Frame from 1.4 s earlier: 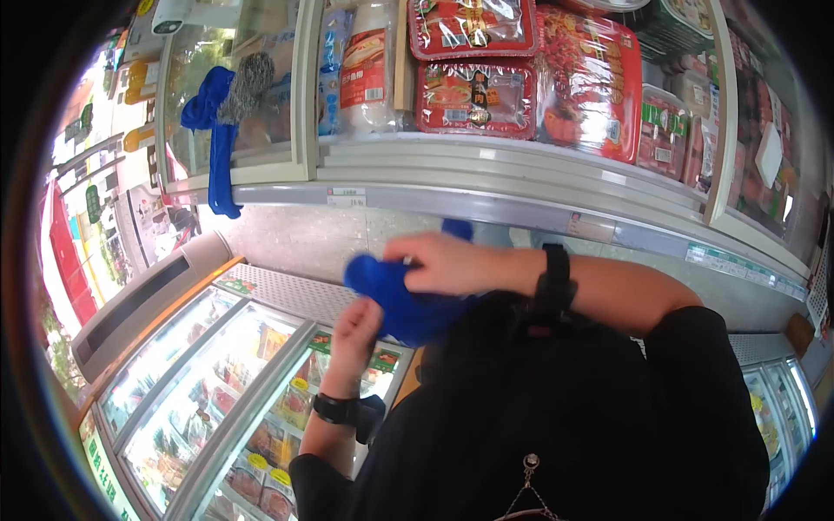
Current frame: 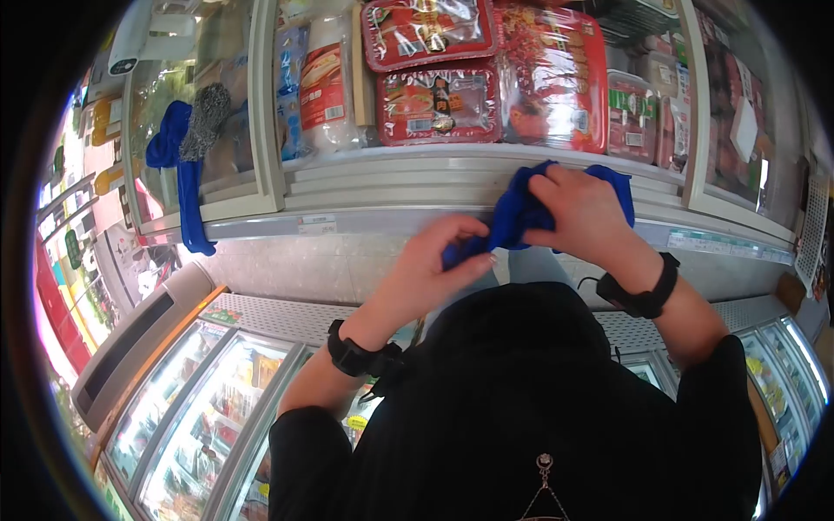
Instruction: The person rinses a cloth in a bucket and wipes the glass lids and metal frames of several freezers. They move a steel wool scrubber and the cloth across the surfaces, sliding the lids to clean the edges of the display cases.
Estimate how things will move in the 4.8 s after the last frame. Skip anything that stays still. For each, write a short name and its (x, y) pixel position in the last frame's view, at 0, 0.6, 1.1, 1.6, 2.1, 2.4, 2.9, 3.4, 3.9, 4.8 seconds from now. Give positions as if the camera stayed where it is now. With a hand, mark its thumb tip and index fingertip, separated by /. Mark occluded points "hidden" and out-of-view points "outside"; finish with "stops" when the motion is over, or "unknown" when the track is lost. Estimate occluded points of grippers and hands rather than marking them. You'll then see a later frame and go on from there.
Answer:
blue cleaning cloth: (528, 208) (662, 253) (567, 200) (351, 213) (283, 296) (329, 276) (501, 254) (549, 190) (515, 187) (426, 194)
left hand: (484, 252)/(481, 227) (601, 270)/(621, 242) (482, 268)/(506, 260) (316, 305)/(330, 286) (258, 332)/(250, 290) (264, 338)/(259, 308) (310, 272)/(309, 249) (317, 192)/(314, 164) (418, 177)/(399, 172) (400, 207)/(392, 208)
right hand: (533, 229)/(543, 191) (699, 240)/(714, 217) (567, 227)/(595, 195) (331, 245)/(325, 201) (316, 322)/(308, 278) (449, 277)/(450, 244) (684, 315)/(676, 294) (716, 224)/(720, 206) (610, 186)/(641, 190) (416, 199)/(407, 181)

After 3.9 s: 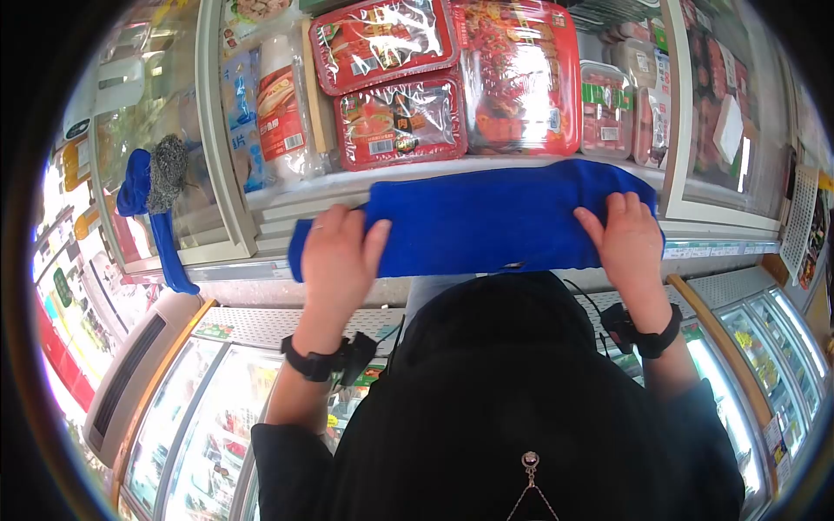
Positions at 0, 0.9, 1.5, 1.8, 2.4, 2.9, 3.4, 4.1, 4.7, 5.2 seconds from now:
blue cleaning cloth: (480, 221) (390, 237) (306, 333) (343, 249) (330, 257) (309, 332) (259, 357) (294, 297) (429, 255) (590, 252)
left hand: (380, 222)/(361, 215) (365, 256)/(358, 256) (234, 373)/(236, 353) (257, 275)/(255, 272) (260, 277)/(263, 274) (249, 368)/(253, 360) (220, 388)/(229, 382) (235, 279)/(211, 277) (442, 235)/(412, 235) (582, 234)/(565, 226)
right hand: (581, 207)/(615, 209) (381, 242)/(371, 223) (358, 326)/(369, 290) (392, 200)/(385, 171) (371, 207)/(369, 196) (351, 364)/(333, 356) (301, 362)/(282, 332) (390, 356)/(382, 331) (472, 332)/(473, 319) (627, 321)/(622, 301)

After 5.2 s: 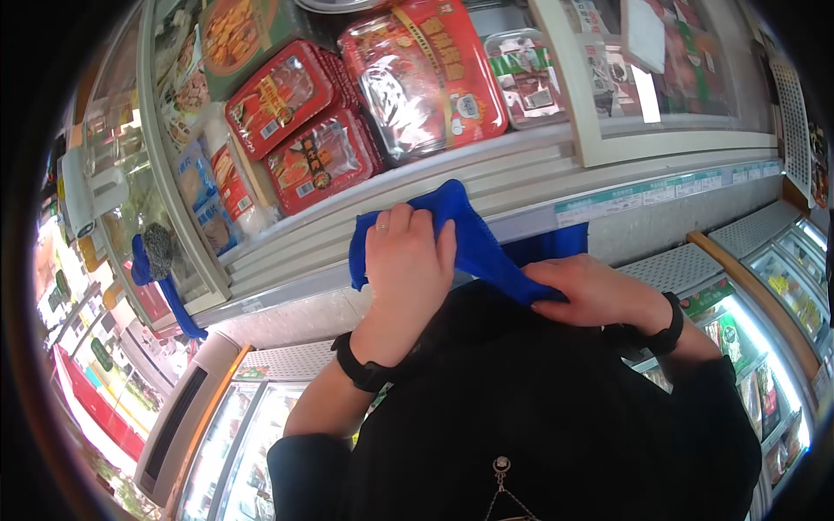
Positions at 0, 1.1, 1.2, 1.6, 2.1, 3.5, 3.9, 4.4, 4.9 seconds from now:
blue cleaning cloth: (463, 237) (647, 217) (639, 214) (649, 186) (574, 195) (286, 321) (275, 381) (268, 364) (233, 343)
left hand: (446, 222)/(426, 218) (641, 211)/(640, 176) (629, 212)/(628, 177) (587, 219)/(589, 184) (530, 228)/(532, 198) (285, 362)/(282, 360) (247, 399)/(249, 393) (223, 417)/(224, 411) (225, 388)/(227, 383)
right hand: (542, 305)/(528, 283) (646, 288)/(640, 267) (652, 283)/(644, 263) (736, 167)/(746, 166) (610, 159)/(644, 176) (278, 355)/(279, 342) (281, 376)/(280, 344) (306, 358)/(306, 343) (240, 316)/(221, 290)

